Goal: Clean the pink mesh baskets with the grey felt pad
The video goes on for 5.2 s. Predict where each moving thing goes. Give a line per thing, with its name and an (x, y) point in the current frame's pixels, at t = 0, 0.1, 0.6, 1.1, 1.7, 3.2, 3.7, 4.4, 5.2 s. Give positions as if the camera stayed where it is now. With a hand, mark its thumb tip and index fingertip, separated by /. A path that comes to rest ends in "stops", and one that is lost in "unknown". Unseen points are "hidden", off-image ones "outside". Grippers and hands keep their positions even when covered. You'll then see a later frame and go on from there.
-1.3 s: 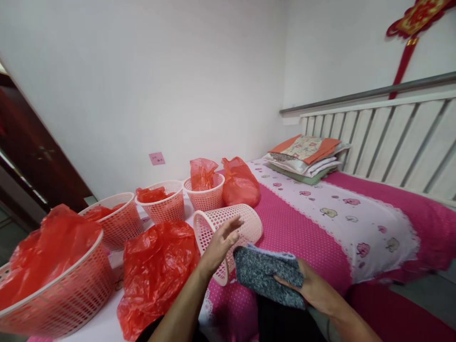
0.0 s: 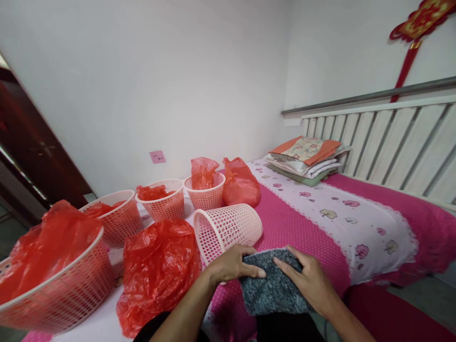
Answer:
grey felt pad: (275, 283) (273, 283) (275, 271) (274, 260) (274, 269) (274, 249) (295, 246) (282, 228) (245, 208)
left hand: (268, 275)/(260, 272) (268, 270)/(260, 273) (266, 266)/(260, 254) (262, 254)/(248, 259) (251, 248)/(257, 248) (267, 246)/(266, 256) (229, 229)/(224, 227) (239, 259)/(239, 240) (242, 266)/(247, 241)
right hand: (275, 256)/(279, 258) (277, 250)/(282, 265) (290, 250)/(289, 251) (292, 246)/(291, 249) (279, 258)/(273, 253) (278, 245)/(272, 241) (293, 243)/(294, 238) (279, 226)/(278, 226) (237, 212)/(236, 205)

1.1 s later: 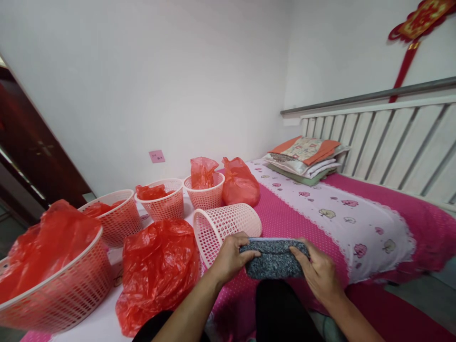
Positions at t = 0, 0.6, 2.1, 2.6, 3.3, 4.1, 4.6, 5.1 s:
grey felt pad: (274, 259) (274, 269) (274, 248) (295, 246) (282, 227) (245, 208) (215, 216) (228, 236)
left hand: (262, 253)/(247, 258) (251, 248)/(257, 248) (267, 245)/(266, 256) (229, 228)/(224, 227) (239, 258)/(239, 239) (242, 265)/(246, 240) (236, 263)/(237, 248) (229, 251)/(227, 244)
right hand: (292, 246)/(290, 248) (278, 258)/(273, 252) (277, 245)/(272, 240) (292, 242)/(293, 237) (279, 225)/(278, 226) (236, 211)/(236, 205) (212, 225)/(207, 214) (236, 256)/(225, 239)

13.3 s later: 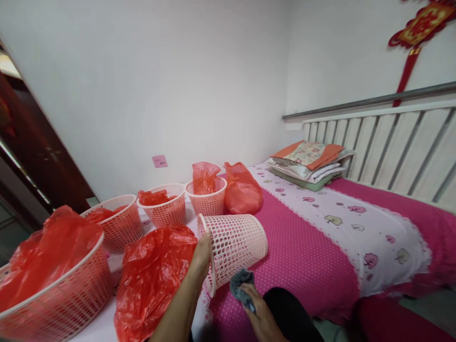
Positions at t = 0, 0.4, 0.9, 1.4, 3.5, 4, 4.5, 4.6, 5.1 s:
grey felt pad: (243, 287) (261, 296) (279, 235) (247, 223) (289, 268) (263, 230) (255, 229) (245, 229) (224, 236)
left hand: (213, 231)/(220, 233) (225, 247)/(223, 246) (212, 232)/(220, 230) (211, 231)/(221, 230) unknown
right hand: (242, 304)/(235, 289) (266, 272)/(260, 277) (277, 228)/(273, 232) (235, 230)/(234, 219) (293, 254)/(292, 260) (262, 232)/(263, 225) (242, 232)/(240, 222) (233, 233)/(232, 222) (211, 251)/(208, 239)

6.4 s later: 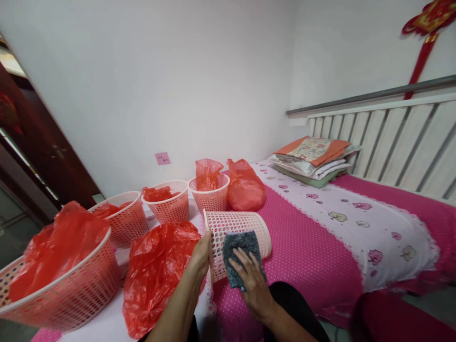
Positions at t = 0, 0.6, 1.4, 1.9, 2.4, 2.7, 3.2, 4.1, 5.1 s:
grey felt pad: (243, 256) (295, 253) (249, 225) (225, 237) (229, 249) (231, 245) (266, 230) (259, 230) (246, 251)
right hand: (243, 280)/(228, 259) (300, 242)/(293, 244) (237, 236)/(234, 222) (214, 258)/(208, 238) (224, 275)/(213, 252) (231, 272)/(216, 247) (263, 243)/(261, 227) (244, 235)/(246, 223) (245, 275)/(232, 252)

